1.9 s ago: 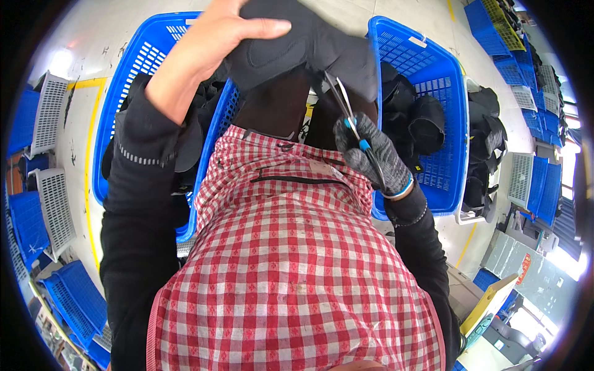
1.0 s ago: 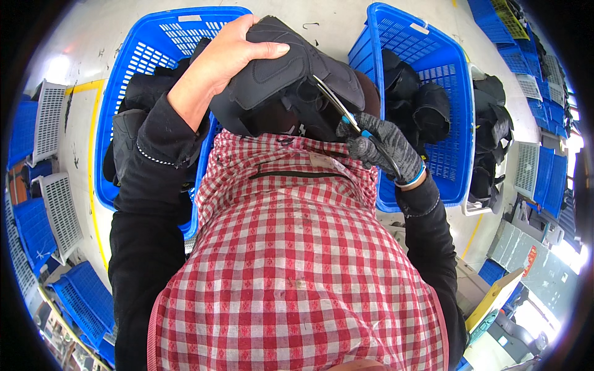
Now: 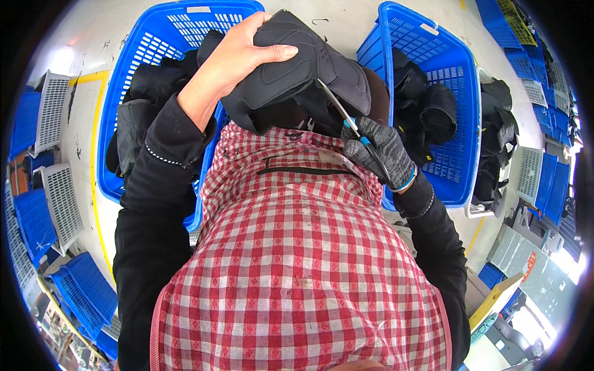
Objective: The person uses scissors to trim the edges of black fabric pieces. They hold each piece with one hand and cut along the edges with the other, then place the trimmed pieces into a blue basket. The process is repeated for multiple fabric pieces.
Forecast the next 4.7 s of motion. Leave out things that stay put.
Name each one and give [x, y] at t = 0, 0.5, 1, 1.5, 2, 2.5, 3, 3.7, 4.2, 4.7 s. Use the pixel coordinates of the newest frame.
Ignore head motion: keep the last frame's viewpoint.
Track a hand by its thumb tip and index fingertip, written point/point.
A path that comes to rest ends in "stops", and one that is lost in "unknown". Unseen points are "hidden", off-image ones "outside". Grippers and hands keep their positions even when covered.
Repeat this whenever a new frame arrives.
scissors with blue and black handles: [351, 122] [352, 123] [353, 121] [348, 116] [341, 120] [338, 130] [395, 101] [373, 95] [419, 58] [480, 93]
black fabric shoe upper: [297, 68] [299, 68] [301, 67] [307, 64] [306, 69] [310, 76] [312, 67] [294, 65] [399, 111] [397, 32]
left hand: [298, 50]/[288, 23] [300, 47]/[295, 28] [297, 51]/[288, 27] [294, 84]/[304, 50] [279, 90]/[299, 66] [271, 96]/[302, 77] [296, 90]/[304, 61] [232, 41]/[225, 26] [327, 82]/[412, 21] [342, 49]/[356, 35]
right hand: [346, 147]/[345, 130] [353, 147]/[345, 131] [357, 140]/[344, 136] [349, 139]/[341, 130] [349, 136]/[339, 143] [341, 156]/[332, 140] [384, 105]/[371, 97] [365, 88]/[352, 72] [400, 116]/[401, 50] [463, 96]/[462, 86]

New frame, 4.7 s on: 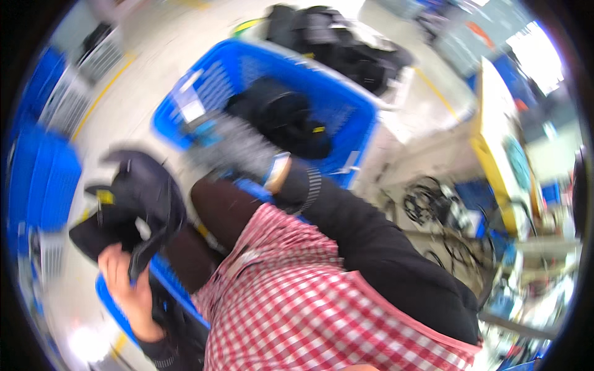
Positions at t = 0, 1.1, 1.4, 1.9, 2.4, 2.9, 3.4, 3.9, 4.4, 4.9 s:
scissors with blue and black handles: [197, 121] [214, 171] [203, 199] [186, 205] [209, 227] [233, 237] [234, 224] [233, 220] [235, 226] [239, 221]
black fabric shoe upper: [135, 209] [196, 231] [181, 243] [139, 262] [177, 249] [180, 249] [183, 240] stops
left hand: [142, 262]/[130, 259] [220, 275]/[218, 270] [172, 267]/[152, 257] [192, 263]/[164, 243] [191, 261]/[143, 237] [189, 255]/[140, 232] [187, 244]/[143, 220] [186, 240]/[143, 217] [189, 245]/[146, 218] [189, 247]/[146, 218]
right hand: [190, 157]/[189, 142] [214, 208]/[208, 180] [213, 239]/[200, 210] [194, 244]/[183, 213] [220, 251]/[206, 231] [245, 260]/[231, 241] [248, 242]/[235, 225] [249, 241]/[237, 223] [249, 247]/[235, 228] [254, 241]/[241, 218]

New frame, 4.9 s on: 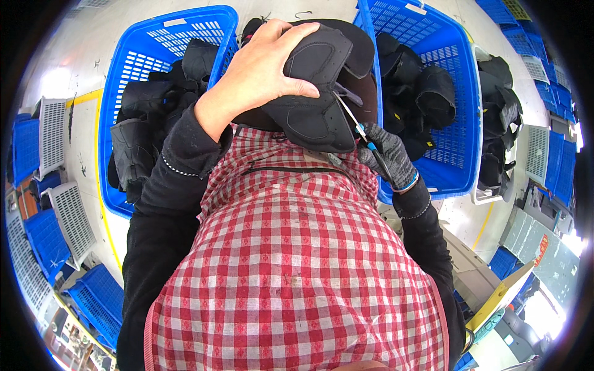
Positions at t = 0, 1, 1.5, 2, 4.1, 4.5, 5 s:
scissors with blue and black handles: [359, 128] [342, 129] [346, 85] [331, 122] [335, 109] [335, 109] [322, 114]
black fabric shoe upper: [318, 83] [305, 85] [294, 95] [265, 72] [297, 62] [300, 66] [293, 72]
left hand: [313, 93]/[318, 28] [307, 48]/[295, 27] [319, 50]/[318, 9] [227, 100]/[231, 58] [258, 85]/[284, 49] [260, 85]/[275, 60] [252, 92]/[264, 75]
right hand: [354, 155]/[358, 128] [337, 158]/[343, 129] [332, 110]/[338, 92] [338, 153]/[327, 133] [338, 139]/[331, 116] [338, 136]/[334, 121] [328, 142]/[321, 124]

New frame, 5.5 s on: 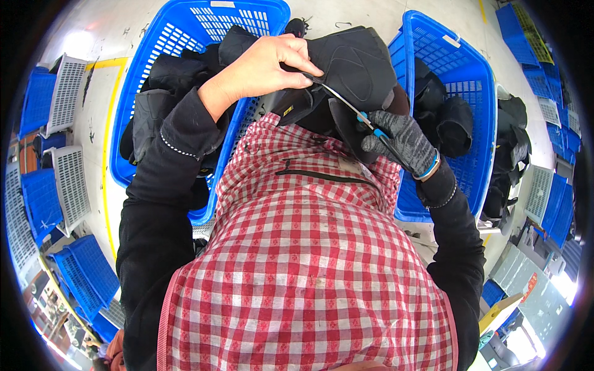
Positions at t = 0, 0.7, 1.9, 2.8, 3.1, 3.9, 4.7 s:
scissors with blue and black handles: [363, 117] [424, 101] [386, 99] [376, 125] [377, 125] [392, 143] [401, 144]
black fabric shoe upper: [343, 79] [350, 70] [350, 55] [358, 67] [359, 67] [367, 83] [362, 93]
left hand: [303, 84]/[317, 73] [321, 74]/[329, 59] [348, 96]/[355, 70] [369, 94]/[372, 83] [370, 99]/[373, 86] [369, 111]/[374, 101] [368, 118]/[370, 107]
right hand: [361, 147]/[360, 122] [415, 110]/[405, 97] [380, 123]/[375, 105] [367, 145]/[364, 127] [366, 147]/[362, 131] [399, 170]/[375, 147] [395, 173]/[394, 146]

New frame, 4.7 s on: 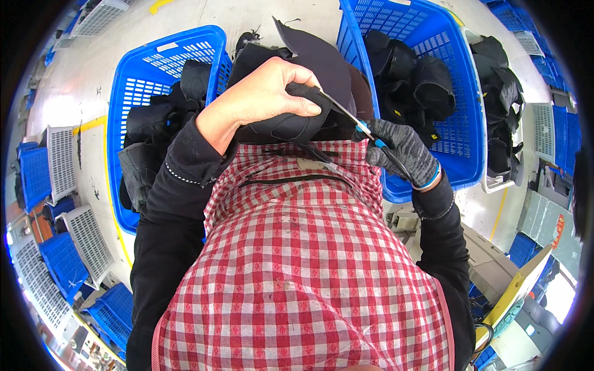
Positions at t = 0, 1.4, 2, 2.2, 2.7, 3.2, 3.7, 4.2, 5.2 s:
scissors with blue and black handles: [362, 127] hidden [438, 147] [432, 136] [385, 69] [411, 110] [403, 106] [325, 98] [327, 99]
black fabric shoe upper: [302, 91] [359, 61] hidden hidden hidden hidden hidden hidden hidden
black fabric shoe upper: [195, 80] [195, 80] [214, 84] [212, 81] [220, 28] [318, 87] [295, 71] [283, 80] [283, 77]
left hand: [315, 113]/[315, 101] [226, 95]/[234, 86] [198, 81]/[180, 79] [205, 81]/[191, 80] [181, 64]/[203, 47] [308, 163]/[305, 156] [292, 78]/[294, 55] [287, 68]/[285, 55] [301, 76]/[296, 64]
right hand: [362, 158]/[358, 131] [380, 106]/[385, 95] [437, 134]/[438, 129] [427, 125]/[429, 118] [369, 75]/[371, 60] [381, 114]/[395, 100] [400, 104]/[400, 88] [312, 122]/[311, 100] [312, 124]/[312, 103]

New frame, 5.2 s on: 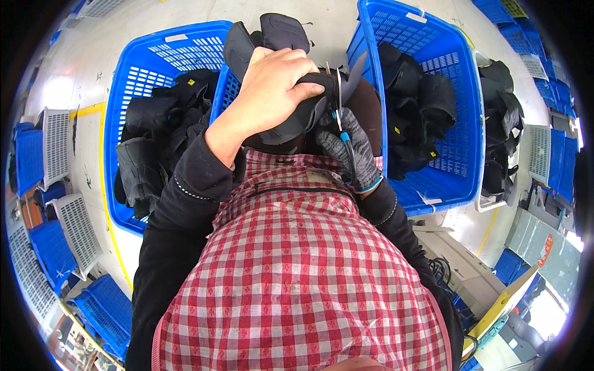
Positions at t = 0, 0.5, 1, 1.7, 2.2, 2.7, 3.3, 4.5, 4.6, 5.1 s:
scissors with blue and black handles: [338, 115] [339, 116] [354, 133] [353, 133] [361, 136] [370, 139] [367, 136] [369, 126] [367, 125] [363, 122]
black fabric shoe upper: [297, 88] [296, 92] [313, 104] [317, 105] [319, 102] [317, 106] [311, 109] [300, 99] [300, 100] [298, 96]
left hand: [316, 90]/[313, 77] [323, 91]/[315, 79] [327, 110]/[329, 90] [326, 113]/[329, 95] [326, 109]/[329, 59] [330, 122]/[331, 60] [331, 124]/[331, 61] [332, 117]/[293, 46] stops
right hand: [320, 139]/[323, 117] [320, 138]/[321, 122] [348, 158]/[336, 130] [342, 158]/[337, 137] [355, 158]/[347, 140] [370, 165]/[362, 150] [371, 164]/[361, 139] [363, 156]/[365, 123] [360, 154]/[362, 121] [355, 151]/[359, 116]

